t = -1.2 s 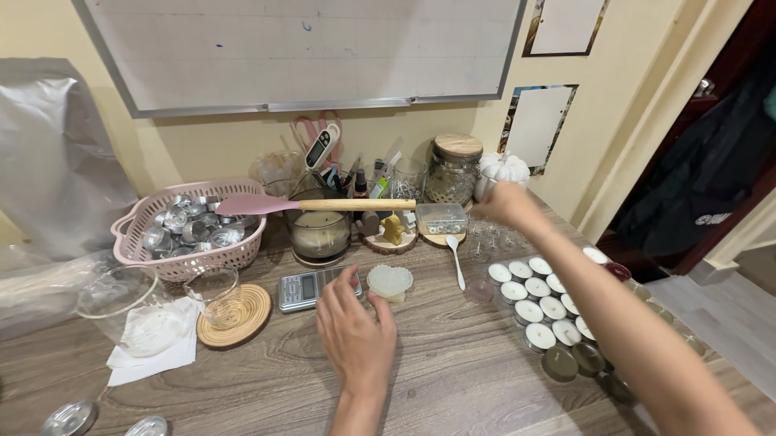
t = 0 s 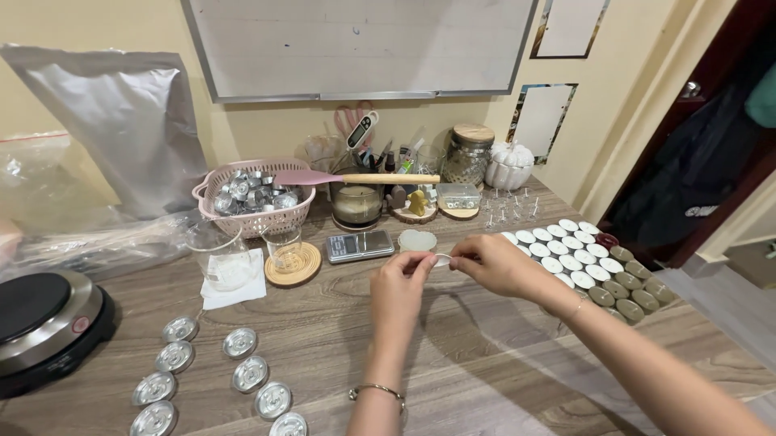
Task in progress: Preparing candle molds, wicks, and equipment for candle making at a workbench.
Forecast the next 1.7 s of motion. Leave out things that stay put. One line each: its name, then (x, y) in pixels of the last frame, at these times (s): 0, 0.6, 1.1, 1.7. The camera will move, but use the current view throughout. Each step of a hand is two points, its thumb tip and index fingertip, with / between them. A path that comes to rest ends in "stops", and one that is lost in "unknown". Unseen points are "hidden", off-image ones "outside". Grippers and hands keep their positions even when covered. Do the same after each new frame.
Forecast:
white candle wick with round base: (443, 258) (454, 119) (427, 124) hidden
left hand: (432, 258)/(429, 256) (405, 249)/(410, 258) (398, 248)/(399, 248) (417, 246)/(413, 241)
right hand: (452, 262)/(451, 261) (455, 130)/(453, 125) (422, 129)/(421, 127) (477, 140)/(475, 136)

